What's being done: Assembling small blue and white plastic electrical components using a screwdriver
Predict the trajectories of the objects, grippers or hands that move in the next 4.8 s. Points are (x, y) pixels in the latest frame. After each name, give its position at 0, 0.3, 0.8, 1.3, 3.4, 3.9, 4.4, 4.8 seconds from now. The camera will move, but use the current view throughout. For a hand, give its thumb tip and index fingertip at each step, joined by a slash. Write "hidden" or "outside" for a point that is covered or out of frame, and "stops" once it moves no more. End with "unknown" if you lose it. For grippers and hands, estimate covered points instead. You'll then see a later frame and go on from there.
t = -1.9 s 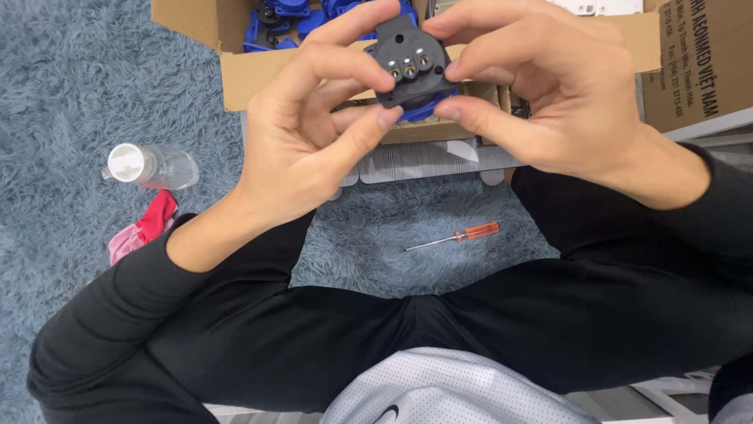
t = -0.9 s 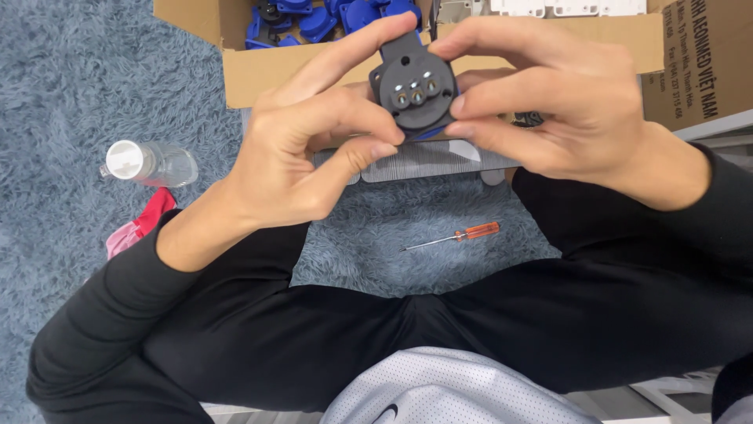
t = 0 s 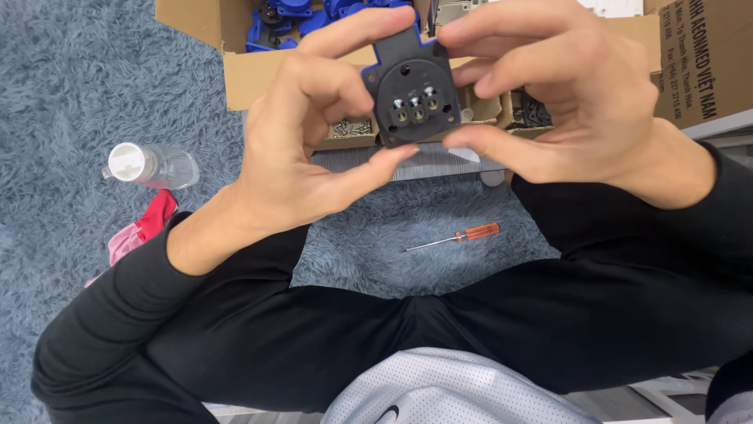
blue lidded socket with black terminal back: (412, 92) (408, 90) (416, 103) (424, 102) (364, 71) (373, 84) (400, 110) (404, 110)
white plastic socket housing: hidden hidden hidden hidden hidden (435, 73) (436, 82) (439, 90)
left hand: (408, 145)/(362, 107) (408, 133)/(370, 84) (409, 142)/(389, 85) (419, 147)/(404, 111) (380, 97)/(371, 18) (400, 116)/(376, 41) (423, 146)/(390, 73) (419, 155)/(399, 80)
right hand: (453, 140)/(487, 84) (485, 83)/(478, 42) (450, 80)/(459, 68) (453, 80)/(466, 77) unknown

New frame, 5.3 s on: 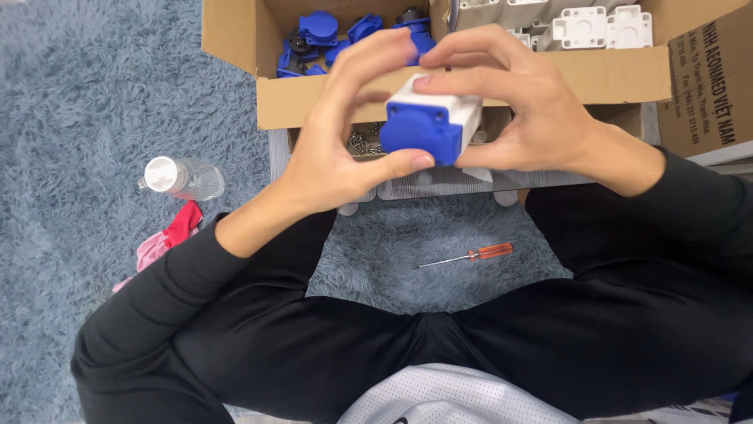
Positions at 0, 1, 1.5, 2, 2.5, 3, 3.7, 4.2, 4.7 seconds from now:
blue lidded socket with black terminal back: (420, 132) (407, 121) (383, 105) (353, 93) (356, 93) (360, 100) (371, 113) (385, 129) (413, 163)
white plastic socket housing: (440, 106) (407, 83) (390, 74) (368, 70) (366, 64) (369, 65) (372, 74) (381, 89) (408, 121)
small translucent white grommet: hidden hidden hidden (464, 125) (453, 87) (434, 83) (425, 90) (432, 96) hidden
left hand: (430, 159)/(410, 57) (427, 141)/(395, 73) (398, 108)/(380, 72) (377, 87)/(370, 70) (382, 93)/(356, 67) (387, 106)/(362, 66) (404, 129)/(367, 70) (426, 150)/(376, 78) (445, 157)/(400, 82)
right hand: (434, 146)/(421, 86) (420, 131)/(423, 134) (416, 120)/(419, 124) (460, 156)/(467, 133) (448, 114)/(447, 75) (439, 99)/(437, 68) (430, 104)/(429, 83) (432, 107)/(431, 85) (441, 73)/(447, 102)

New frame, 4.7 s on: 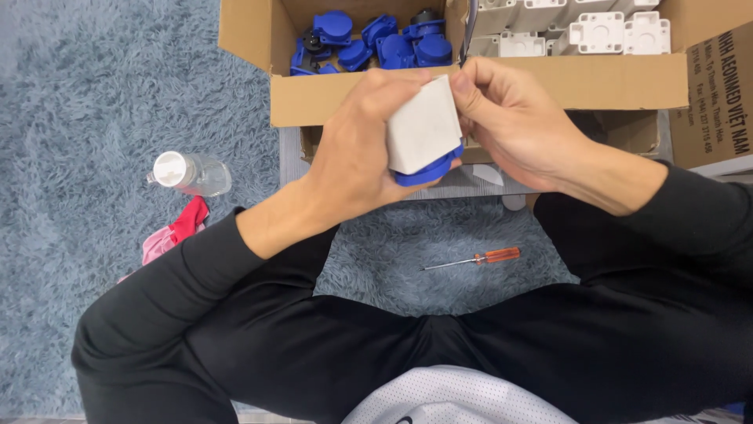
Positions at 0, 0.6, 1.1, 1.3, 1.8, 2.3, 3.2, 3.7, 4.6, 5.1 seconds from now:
blue lidded socket with black terminal back: (428, 168) (435, 195) (439, 213) (439, 218) (433, 216) (433, 200) (441, 194) (421, 169) (414, 184) (414, 184)
white plastic socket housing: (424, 126) (453, 151) (447, 223) (440, 228) (440, 211) (435, 206) (435, 203) hidden hidden (411, 193)
orange-handled screwdriver: (478, 258) (478, 258) (478, 258) (478, 258) (478, 258) (474, 260) (462, 226) (436, 159) hidden hidden
left hand: (459, 162)/(419, 86) (455, 164)/(467, 164) (459, 237)/(459, 214) (440, 264)/(452, 212) (418, 232)/(438, 196) (426, 221)/(440, 187) (425, 214)/(440, 178) (436, 202)/(463, 193) (406, 156)/(420, 179) unknown
right hand: (458, 79)/(463, 108) (452, 117)/(455, 138) (508, 139)/(479, 139) (639, 118)/(615, 112) (534, 255)/(549, 265) (492, 268)/(499, 254) unknown

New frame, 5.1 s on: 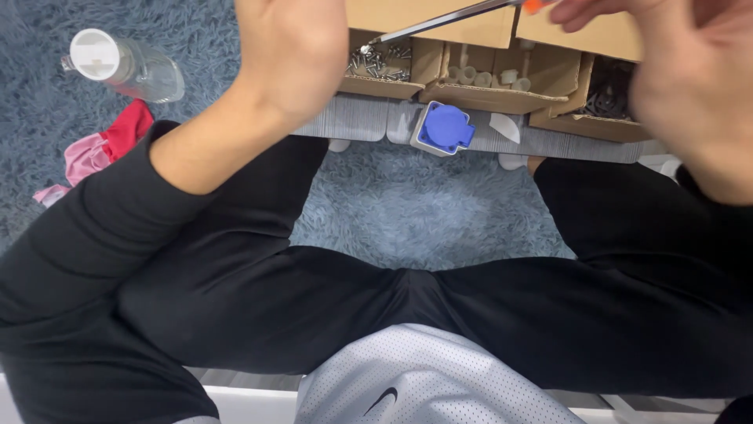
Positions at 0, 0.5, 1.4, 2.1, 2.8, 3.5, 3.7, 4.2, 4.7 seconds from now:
orange-handled screwdriver: hidden outside hidden outside outside (576, 51) (561, 53) (558, 54) (552, 55)
small silver screw: hidden (374, 2) outside outside (463, 76) (478, 111) stops

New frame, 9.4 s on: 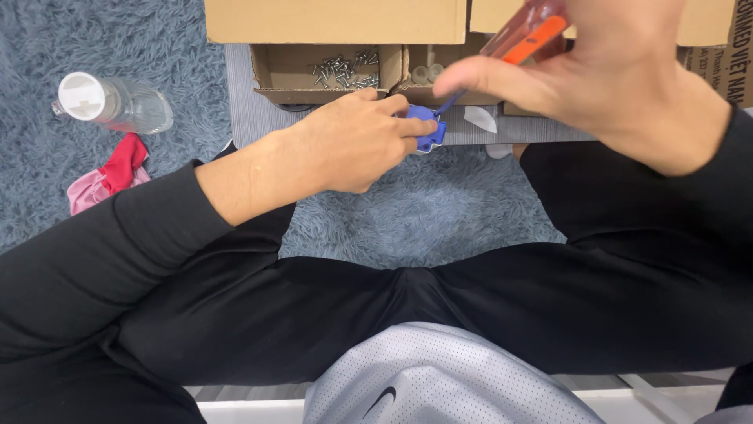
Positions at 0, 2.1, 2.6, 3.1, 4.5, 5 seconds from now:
blue lidded socket with black terminal back: (424, 127) (426, 127) (425, 127) (423, 117) (425, 119) (390, 132)
white plastic socket housing: (424, 145) (426, 145) (426, 144) (416, 116) hidden (377, 148)
orange-handled screwdriver: (497, 57) (484, 70) (486, 57) (515, 28) (445, 24) outside
small silver screw: hidden hidden hidden hidden (332, 53) (343, 38)
left hand: (377, 166)/(407, 144) (387, 158)/(403, 147) (387, 161)/(405, 148) (387, 170)/(430, 142) (404, 139)/(437, 109) (456, 71)/(443, 69)
right hand: (440, 81)/(524, 46) (496, 80)/(474, 43) (444, 102)/(499, 57) (533, 30)/(520, 12) (446, 39)/(478, 1) outside

